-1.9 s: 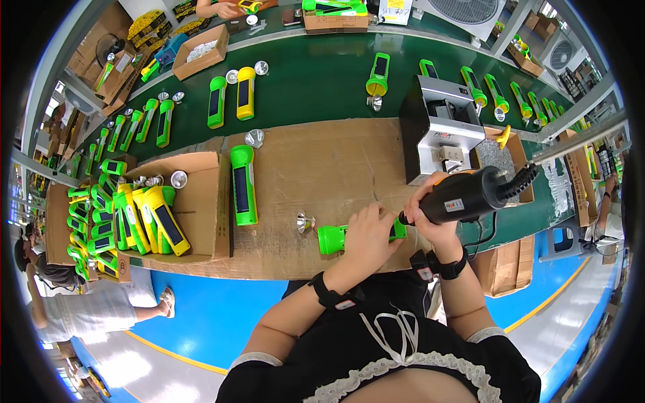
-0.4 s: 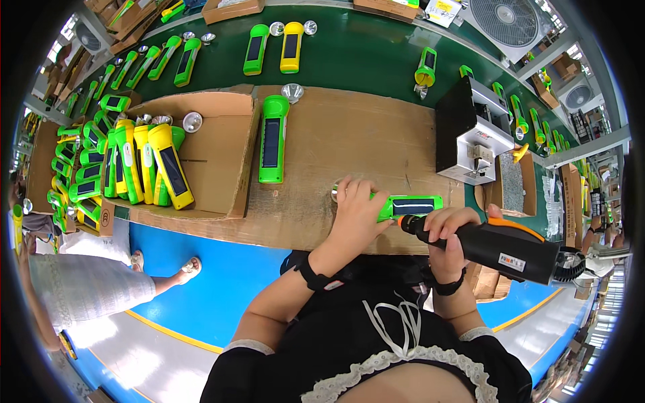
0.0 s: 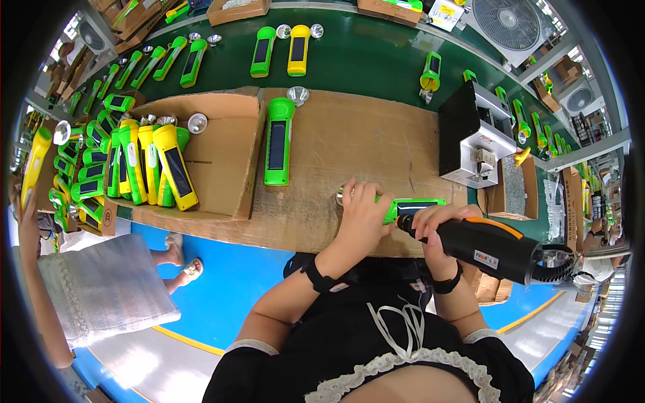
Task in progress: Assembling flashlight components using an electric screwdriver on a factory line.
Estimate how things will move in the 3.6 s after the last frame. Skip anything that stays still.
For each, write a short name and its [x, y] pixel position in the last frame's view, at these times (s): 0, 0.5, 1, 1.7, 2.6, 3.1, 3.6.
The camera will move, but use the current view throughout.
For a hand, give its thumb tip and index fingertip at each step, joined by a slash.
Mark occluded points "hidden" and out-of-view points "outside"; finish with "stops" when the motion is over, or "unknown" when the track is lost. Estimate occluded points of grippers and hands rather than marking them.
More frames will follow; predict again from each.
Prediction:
black electric screwdriver: [479, 245] [466, 246] [555, 189] [543, 201] [471, 210] [446, 192] [547, 222]
green solar flashlight: [400, 210] [411, 209] [440, 203] [441, 205] [401, 209] [417, 207] [440, 64]
left hand: [388, 224]/[392, 200] [386, 225]/[391, 197] [387, 222]/[384, 198] [389, 224]/[387, 200] [387, 227]/[388, 201] [382, 224]/[383, 188] [395, 96]/[378, 80]
right hand: [424, 231]/[455, 212] [411, 229]/[432, 212] [535, 165]/[554, 158] [508, 192]/[529, 164] [417, 204]/[445, 175] [401, 205]/[411, 169] [520, 221]/[537, 187]

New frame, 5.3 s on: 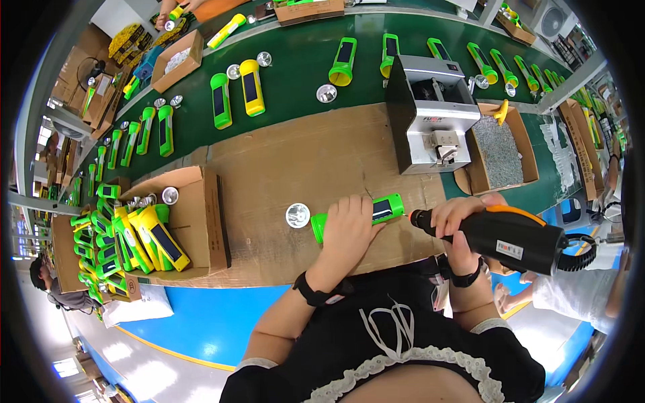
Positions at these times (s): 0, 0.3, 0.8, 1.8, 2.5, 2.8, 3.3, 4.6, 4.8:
black electric screwdriver: [496, 236] [475, 227] [492, 216] [500, 211] [463, 191] [448, 180] [484, 194] [430, 265] [419, 256]
green solar flashlight: [358, 217] [357, 218] [357, 217] [360, 228] [363, 228] [359, 227] [356, 222] [341, 224] [340, 225]
left hand: [381, 226]/[367, 204] [383, 228]/[370, 205] [381, 224]/[367, 204] [396, 232]/[393, 212] [398, 228]/[392, 207] [398, 226]/[392, 205] [398, 225]/[392, 201] [349, 234]/[340, 209] [348, 234]/[340, 211]
right hand: [452, 233]/[483, 193] [427, 226]/[455, 194] [442, 218]/[470, 173] [448, 210]/[480, 165] [419, 198]/[440, 168] [410, 192]/[426, 167] [432, 203]/[458, 148] [375, 261]/[419, 205] [364, 255]/[401, 202]

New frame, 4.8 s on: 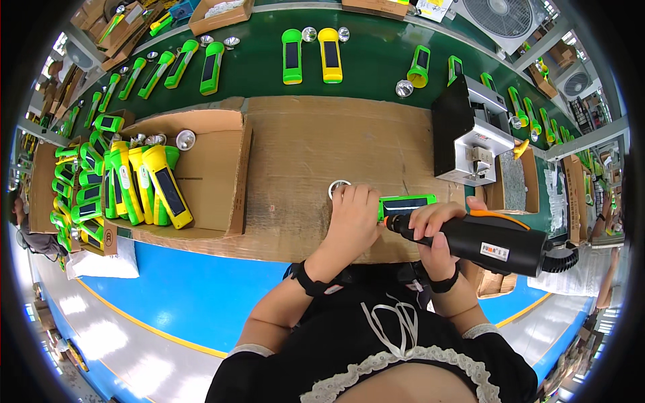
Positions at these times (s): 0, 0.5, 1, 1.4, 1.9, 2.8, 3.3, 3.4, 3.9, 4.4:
black electric screwdriver: [482, 242] [488, 245] [485, 245] [492, 248] [491, 248] [482, 233] [453, 228] [452, 224] [558, 236] [547, 252]
green solar flashlight: [390, 208] [390, 206] [389, 207] [390, 206] [390, 207] [392, 209] [389, 207] [389, 209] [391, 147] [394, 134]
green solar flashlight: [292, 56] [292, 56] [292, 56] [292, 56] [292, 56] [292, 56] [292, 56] [292, 56] [292, 56] [318, 54]
yellow solar flashlight: [331, 55] [331, 55] [331, 55] [331, 55] [331, 55] [331, 55] [331, 55] [331, 55] [331, 55] [356, 55]
left hand: [378, 221]/[379, 195] [382, 221]/[380, 195] [383, 223]/[380, 195] [381, 222]/[380, 195] [383, 223]/[380, 196] [383, 225]/[385, 199] [377, 220]/[380, 199] [378, 220]/[380, 201] [381, 169]/[369, 152] [362, 73]/[328, 63]
right hand: [431, 236]/[471, 193] [448, 240]/[482, 197] [441, 239]/[478, 198] [448, 246]/[485, 200] [447, 248]/[482, 202] [436, 231]/[465, 194] [396, 224]/[420, 193] [395, 225]/[416, 194] [564, 274]/[550, 187] [550, 282]/[535, 209]

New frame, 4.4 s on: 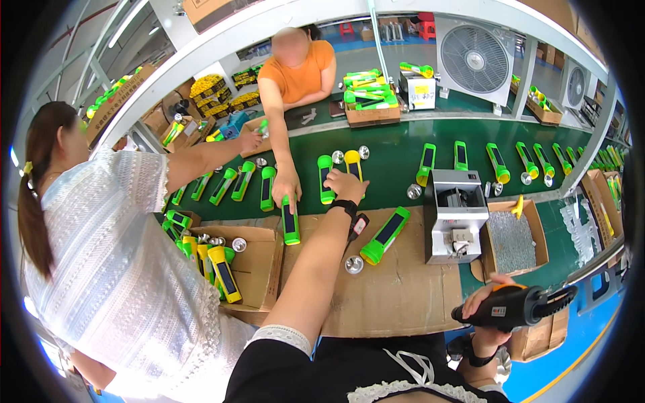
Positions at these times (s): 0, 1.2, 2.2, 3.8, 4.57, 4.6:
black electric screwdriver: [506, 307] [494, 295] [494, 284] [475, 308] [473, 319] [473, 318]
green solar flashlight: [267, 188] [267, 188] [274, 182] [383, 319] stops
green solar flashlight: [326, 179] [292, 259] stops
yellow solar flashlight: [355, 173] [315, 254] stops
left hand: [367, 184]/[341, 181] [317, 163]/[305, 161] [272, 156]/[271, 166] [410, 341]/[403, 360] [405, 333]/[406, 313] [405, 332]/[406, 313]
right hand: [505, 336]/[494, 270] [499, 328]/[483, 263] [495, 309]/[485, 258] [492, 341]/[460, 279] [484, 358]/[467, 289] [483, 358]/[466, 288]

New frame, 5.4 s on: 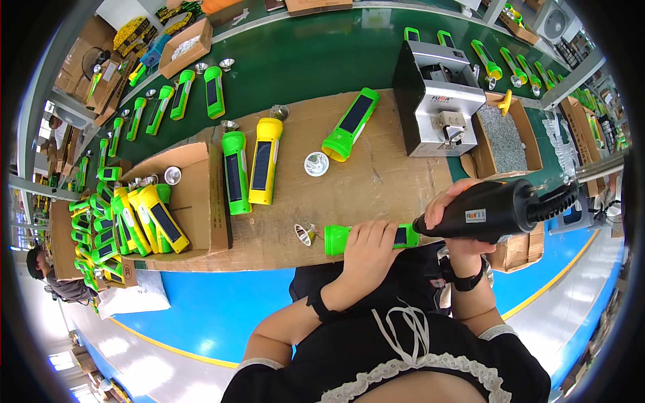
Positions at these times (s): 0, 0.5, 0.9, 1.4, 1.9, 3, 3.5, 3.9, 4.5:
black electric screwdriver: [484, 212] [485, 213] [486, 211] [519, 230] [502, 248] [487, 257] [508, 260] [447, 227] [403, 218]
green solar flashlight: [371, 238] [372, 239] [371, 237] [370, 232] [368, 232] [368, 233] [367, 232] [355, 235] [355, 235]
left hand: [401, 246]/[395, 225] [400, 247]/[395, 225] [400, 248]/[396, 225] [397, 242]/[394, 217] [397, 241]/[393, 217] [397, 242]/[392, 219] [387, 251]/[371, 212] [365, 248]/[349, 222] [369, 249]/[352, 221]
right hand: [492, 256]/[447, 185] [496, 260]/[454, 183] [503, 259]/[457, 181] [549, 288]/[515, 172] [520, 308]/[491, 202] [490, 315]/[475, 219] [525, 323]/[515, 187] [489, 290]/[441, 158] [438, 287]/[374, 187]

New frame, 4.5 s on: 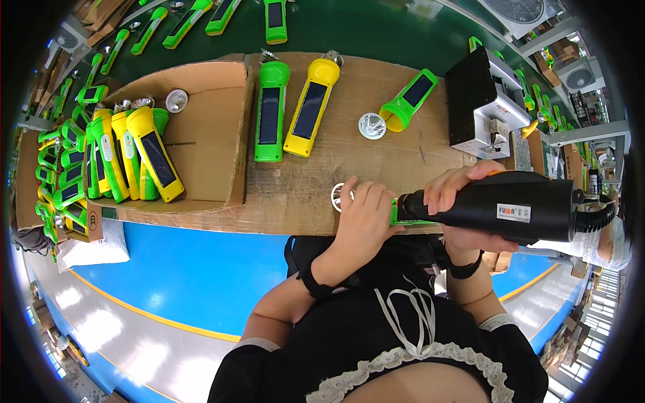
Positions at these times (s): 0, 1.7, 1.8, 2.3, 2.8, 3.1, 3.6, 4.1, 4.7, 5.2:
black electric screwdriver: [501, 207] [525, 256] [519, 258] [510, 247] [509, 244] [487, 251] [491, 247] [535, 257] [558, 262] [554, 241]
green solar flashlight: [395, 211] [405, 210] [405, 210] [404, 208] [407, 207] [401, 209] [402, 208] [406, 207] [437, 208] [486, 227]
left hand: [400, 227]/[394, 195] [389, 231]/[392, 223] [377, 224]/[384, 215] [384, 218]/[396, 194] [391, 225]/[396, 195] [383, 229]/[390, 198] [386, 226]/[392, 197] [391, 225]/[393, 195] [433, 229]/[427, 221] [486, 74]/[487, 73]
right hand: [519, 270]/[474, 170] [538, 314]/[540, 200] [531, 316]/[532, 202] [522, 307]/[515, 195] [515, 307]/[508, 195] [510, 309]/[508, 206] [491, 306]/[476, 202] [540, 315]/[537, 205] [559, 315]/[565, 214] [556, 271]/[545, 199]

